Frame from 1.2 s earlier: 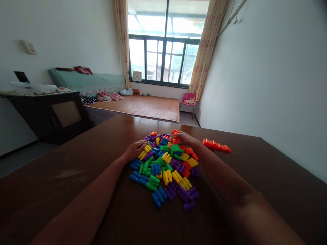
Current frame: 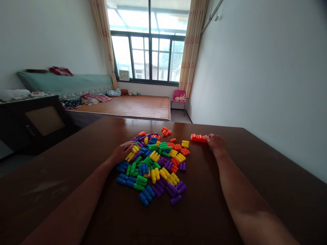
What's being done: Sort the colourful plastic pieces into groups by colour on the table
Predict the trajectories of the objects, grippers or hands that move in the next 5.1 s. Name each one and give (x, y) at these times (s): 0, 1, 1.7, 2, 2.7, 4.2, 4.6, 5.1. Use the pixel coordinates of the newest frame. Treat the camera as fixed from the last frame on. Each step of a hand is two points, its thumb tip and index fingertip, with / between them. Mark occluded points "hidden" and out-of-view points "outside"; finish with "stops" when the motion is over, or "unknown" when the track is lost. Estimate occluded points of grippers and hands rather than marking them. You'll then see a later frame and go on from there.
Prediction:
orange plastic block: (167, 133) (167, 133) (167, 133) (167, 133) (167, 133) (185, 146) (218, 136) (214, 139)
right hand: (205, 136)/(209, 138) (194, 135)/(191, 132) (180, 150)/(174, 143) (180, 153)/(176, 148) (171, 136)/(169, 135) (188, 149)/(183, 145) (215, 137)/(217, 135) (213, 140)/(212, 136)

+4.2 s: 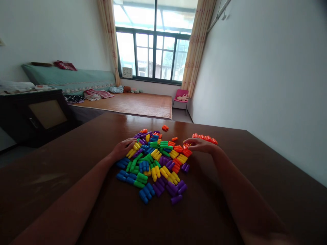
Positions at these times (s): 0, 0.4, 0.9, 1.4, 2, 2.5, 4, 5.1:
orange plastic block: (187, 145) (220, 137) (217, 140) stops
orange plastic block: (165, 128) (165, 128) (165, 128) (165, 128) (164, 128) hidden (197, 143) (197, 143)
right hand: (190, 148)/(185, 144) (218, 138)/(220, 136) (215, 141)/(214, 137) (219, 137)/(220, 133) (167, 128)/(166, 124) unknown

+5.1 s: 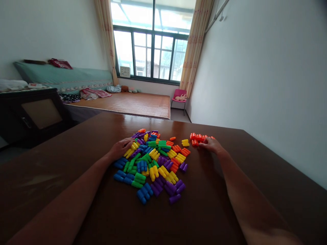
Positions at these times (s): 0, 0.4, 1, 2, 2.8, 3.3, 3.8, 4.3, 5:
yellow plastic block: (180, 158) (180, 158) (180, 158) (180, 158) (180, 158) (168, 160) (175, 159) (178, 157) (195, 154)
yellow plastic block: (185, 143) (185, 143) (184, 143) hidden (167, 143) stops
pile of colourful plastic blocks: (151, 162) (151, 162) (148, 164) (146, 166) (144, 169) stops
left hand: (134, 143)/(136, 142) (133, 143)/(136, 141) (130, 139)/(134, 138) (132, 141)/(137, 140) (140, 145)/(145, 143) (146, 152)/(153, 148) (146, 149)/(152, 149) (124, 140)/(130, 138) (122, 141)/(127, 139)
right hand: (201, 145)/(205, 146) (188, 145)/(190, 146) (184, 143)/(182, 139) unknown

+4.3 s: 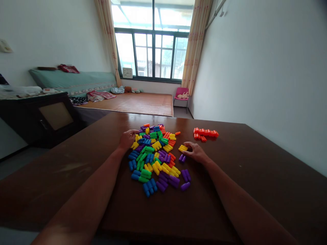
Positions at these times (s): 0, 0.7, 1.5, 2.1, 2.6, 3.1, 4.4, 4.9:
yellow plastic block: (183, 148) (199, 145) stops
yellow plastic block: (172, 137) (172, 137) (172, 137) (190, 132) (209, 145) stops
yellow plastic block: (168, 148) (168, 148) (168, 148) (168, 148) (168, 148) (168, 148) (168, 148) (198, 135)
right hand: (183, 152)/(184, 145) (196, 149)/(201, 145) (180, 146)/(179, 143) (189, 133)/(188, 131) (210, 142)/(209, 143) (208, 149)/(209, 144) (168, 151)/(170, 146) (196, 139)/(200, 137)

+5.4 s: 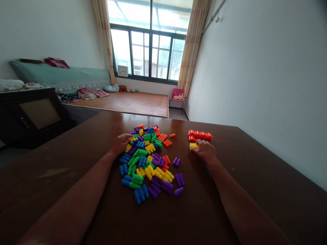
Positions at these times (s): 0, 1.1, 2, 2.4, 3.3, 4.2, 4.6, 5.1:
yellow plastic block: (150, 148) (158, 145) (210, 151) stops
yellow plastic block: (150, 172) (150, 172) (150, 172) (150, 172) (155, 169) (180, 163) (173, 166) (173, 165)
small green plastic block: hidden hidden hidden hidden (148, 165) (179, 155) (170, 157) (168, 156)
left hand: (129, 139)/(133, 137) (129, 140)/(134, 138) (130, 139)/(133, 137) (130, 139)/(134, 137) (130, 140)/(135, 137) (130, 140)/(134, 137) (164, 152)/(168, 148) (171, 155)/(173, 154)
right hand: (192, 147)/(198, 145) (159, 148)/(159, 144) (212, 154)/(210, 149) (211, 153)/(209, 147) (153, 175)/(153, 165) (183, 165)/(179, 160) (176, 166)/(174, 164) (177, 167)/(170, 166)

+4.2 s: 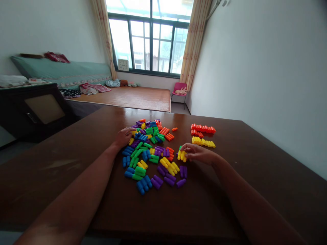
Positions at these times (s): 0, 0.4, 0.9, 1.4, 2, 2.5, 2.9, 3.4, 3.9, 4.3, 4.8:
yellow plastic block: (182, 156) (175, 158) (175, 157) (186, 151) (199, 138) (206, 140) stops
yellow plastic block: (166, 163) (166, 163) (166, 163) (166, 163) (166, 163) (166, 163) (166, 163) (163, 162) (165, 147) (171, 147) (213, 141)
small green plastic block: (181, 148) (172, 150) (169, 148) (146, 135) hidden hidden hidden hidden hidden hidden hidden
left hand: (132, 133)/(136, 131) (165, 144)/(170, 141) (173, 148)/(175, 146) (152, 136)/(151, 135) (151, 138)/(153, 139) (151, 138)/(153, 139) (149, 136)/(151, 136) (152, 141)/(155, 141) (162, 145)/(165, 141) (167, 152)/(170, 148) (160, 142)/(164, 140)
right hand: (185, 157)/(181, 152) (178, 158)/(176, 156) (179, 159)/(172, 158) (187, 154)/(187, 149) (199, 145)/(197, 138) (205, 143)/(204, 137) (205, 141)/(204, 133) (163, 168)/(166, 161) (171, 148)/(167, 142) (173, 149)/(172, 143) (214, 143)/(214, 137)

